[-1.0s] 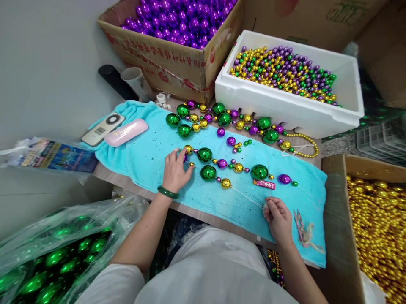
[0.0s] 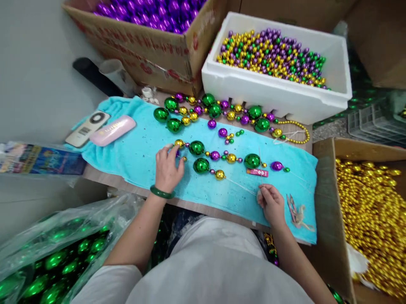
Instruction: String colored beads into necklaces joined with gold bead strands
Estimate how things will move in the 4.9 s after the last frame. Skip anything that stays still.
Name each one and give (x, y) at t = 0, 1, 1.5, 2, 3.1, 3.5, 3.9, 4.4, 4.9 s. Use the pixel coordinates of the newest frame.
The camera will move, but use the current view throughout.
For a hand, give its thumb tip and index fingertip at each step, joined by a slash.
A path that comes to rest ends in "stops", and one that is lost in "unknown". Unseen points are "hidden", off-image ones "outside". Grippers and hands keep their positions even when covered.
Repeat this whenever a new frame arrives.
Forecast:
long beading needle with white thread: (260, 180) (281, 170) (267, 159) (260, 170) (251, 177) (245, 174) stops
small green bead: (232, 141) (232, 141) (233, 141) (234, 141) (228, 144) (232, 151) (250, 180) stops
medium purple bead: (212, 124) (212, 124) (212, 124) (212, 124) (212, 124) (212, 124) (213, 122) (221, 139) (221, 140)
left hand: (184, 159)/(181, 147) (214, 176)/(218, 171) (237, 142)/(237, 145) (238, 143)/(242, 140) (229, 144)/(231, 138) (232, 152)/(235, 136) (217, 126)/(216, 122) (219, 136)/(222, 136) (219, 138)/(224, 138)
right hand: (263, 189)/(260, 188) (280, 184)/(277, 184) (269, 184)/(265, 183) (264, 183)/(259, 181) (260, 185)/(255, 184) (256, 185)/(252, 185) stops

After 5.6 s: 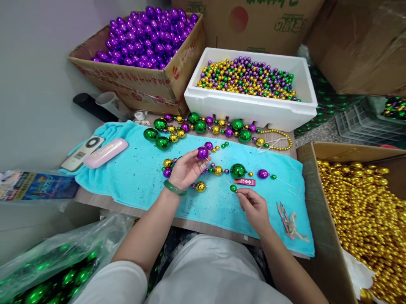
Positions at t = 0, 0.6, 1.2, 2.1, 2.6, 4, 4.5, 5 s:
long beading needle with white thread: (230, 185) (229, 179) (234, 180) (243, 173) (235, 174) (223, 175) (223, 176) (217, 177)
small green bead: (233, 188) (235, 185) (240, 186) (250, 182) (245, 186) (236, 190) stops
medium purple bead: (202, 154) (212, 160) (227, 169) (245, 175) (238, 178) (230, 183) (230, 183) (226, 185)
small gold bead: (218, 148) (218, 148) (218, 148) (220, 143) (214, 151) (219, 170) (223, 175) (216, 177)
large green bead: (162, 143) (162, 143) (162, 143) (162, 143) (162, 143) (162, 143) (160, 142) (187, 156)
left hand: (198, 152)/(202, 151) (214, 164)/(213, 153) (229, 176)/(229, 164) (221, 146)/(223, 145) (214, 153)/(214, 147) (212, 163)/(212, 162) (171, 148)/(163, 138) (191, 166)/(188, 146)
right hand: (238, 193)/(235, 195) (240, 191)/(237, 192) (243, 189)/(242, 191) (254, 186)/(252, 188) (249, 190)/(248, 192) (238, 193)/(239, 195) (240, 193)/(239, 194) (238, 196)/(236, 196)

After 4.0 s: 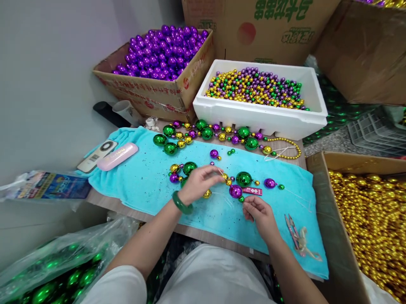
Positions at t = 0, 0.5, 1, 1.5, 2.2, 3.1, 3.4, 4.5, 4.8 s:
long beading needle with white thread: (229, 182) (229, 184) (223, 185) (224, 186) (229, 184) (226, 186) (221, 174) (261, 188) (281, 174)
small green bead: (242, 199) (242, 199) (240, 201) (245, 201) (245, 200) (245, 207) (237, 209) (223, 196) (220, 194)
medium purple bead: (235, 192) (236, 192) (231, 193) (236, 194) (237, 192) (238, 198) (232, 202) (233, 198) (228, 193)
small gold bead: (225, 177) (228, 183) (222, 185) (226, 186) (228, 183) (229, 188) (227, 194) (240, 197) (238, 194)
large green bead: (170, 149) (169, 148) (194, 162) (198, 168) (218, 175) (219, 178) (221, 184) (252, 200) (250, 198)
left hand: (219, 171)/(219, 169) (179, 154)/(171, 144) (198, 173)/(195, 152) (205, 181)/(200, 156) (216, 182)/(214, 165) (216, 180)/(217, 168) (221, 175)/(224, 174) (236, 206)/(236, 189) (216, 199)/(217, 189)
right hand: (244, 202)/(245, 205) (246, 203)/(245, 204) (244, 205)/(242, 206) (249, 205)/(248, 207) (249, 203)/(248, 205) (248, 209)/(248, 204) (242, 211)/(242, 210) (268, 190)/(263, 189) (279, 195)/(274, 192)

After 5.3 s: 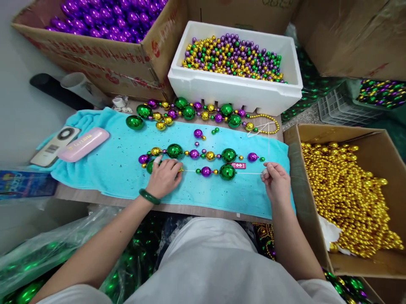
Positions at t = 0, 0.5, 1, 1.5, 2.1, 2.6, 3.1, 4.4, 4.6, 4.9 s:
long beading needle with white thread: (268, 149) (260, 159) (292, 148) (276, 151) (288, 147) (252, 161) (230, 167) (232, 158) (229, 160) (222, 165)
small green bead: (198, 171) (193, 173) (180, 167) (177, 169) (177, 169) (177, 169) (177, 169) (177, 169) (177, 169) hidden
medium purple bead: (206, 171) (202, 174) (187, 170) stops
small gold bead: (216, 172) (210, 176) (202, 173) (192, 171) stops
large green bead: (227, 172) (220, 176) (209, 169) (202, 173) stops
small purple bead: (197, 144) (197, 144) (197, 144) (197, 144) (197, 144) (199, 141) (203, 137) (240, 166) (236, 168) (228, 172)
medium gold bead: (161, 125) (161, 125) (161, 125) (161, 125) (161, 125) (161, 125) (161, 125) (160, 124) (165, 123) (188, 138)
left hand: (180, 171)/(183, 166) (182, 175)/(184, 164) (216, 179)/(218, 172) (172, 158)/(174, 150) (188, 143)/(191, 143) (198, 145)/(200, 144) (201, 137)/(206, 133) (166, 129)/(164, 124) (173, 129)/(172, 123) (183, 135)/(189, 135)
right hand: (267, 164)/(265, 166) (261, 168)/(259, 170) (286, 165)/(284, 166) (274, 164)/(273, 165) (280, 168)/(279, 167) (255, 172)/(252, 170) (237, 178)/(234, 178) (242, 172)/(240, 172) (239, 174)/(235, 174) (232, 177)/(229, 178)

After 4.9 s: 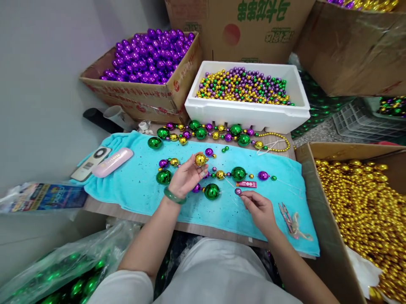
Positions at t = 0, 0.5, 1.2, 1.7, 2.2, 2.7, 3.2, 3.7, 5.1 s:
long beading needle with white thread: (232, 184) (231, 192) (232, 191) (234, 189) (233, 189) (231, 184) (234, 187) (240, 176) (245, 176)
small purple bead: (238, 192) (236, 197) (237, 195) (240, 194) (240, 193) (239, 191) (240, 191) (249, 187) (255, 186)
medium gold bead: (200, 160) (205, 164) (207, 165) (206, 164) (207, 163) (216, 170) (229, 178) (244, 180) (251, 179)
left hand: (196, 156)/(201, 155) (201, 161)/(203, 161) (205, 164)/(203, 161) (204, 163)/(203, 161) (204, 162)/(203, 161) (220, 175)/(210, 158) (235, 185)/(228, 174) (221, 179)/(222, 169) (227, 150)/(228, 148)
right hand: (242, 197)/(239, 198) (240, 202)/(237, 203) (241, 200)/(238, 202) (244, 199)/(241, 201) (244, 199)/(241, 200) (243, 196)/(240, 197) (242, 195)/(243, 197) (252, 192)/(252, 194) (259, 190)/(258, 193)

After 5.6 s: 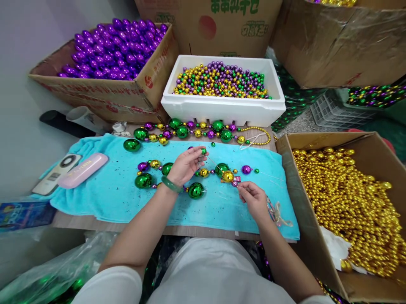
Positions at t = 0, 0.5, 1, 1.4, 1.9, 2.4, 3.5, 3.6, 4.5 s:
long beading needle with white thread: (224, 173) (220, 175) (226, 173) (219, 175) (218, 176) (219, 175) (215, 163) (220, 156) (229, 160)
small purple bead: (235, 183) (230, 184) (236, 183) (229, 184) (229, 185) (230, 185) (219, 201) (218, 203) (211, 197)
medium gold bead: (228, 177) (225, 178) (230, 176) (223, 178) (222, 179) (223, 179) (216, 194) stops
small green bead: (204, 152) (215, 171) (224, 171) (216, 173) hidden hidden hidden hidden (227, 193)
medium purple bead: (191, 149) (191, 149) (190, 149) (195, 151) (194, 153) (195, 153) (216, 186) (225, 187) (233, 192)
left hand: (202, 152)/(204, 148) (217, 174)/(217, 168) (190, 153)/(195, 148) (190, 149)/(194, 147) (192, 151)/(192, 149) (198, 155)/(195, 144) (222, 160)/(224, 161) (226, 154)/(228, 155) (200, 157)/(202, 156)
right hand: (237, 187)/(237, 190) (229, 188)/(231, 189) (235, 185)/(236, 188) (231, 187)/(233, 190) (231, 188)/(232, 191) (232, 188)/(234, 192) (235, 184)/(234, 178) (229, 181)/(229, 176) (238, 184)/(238, 185)

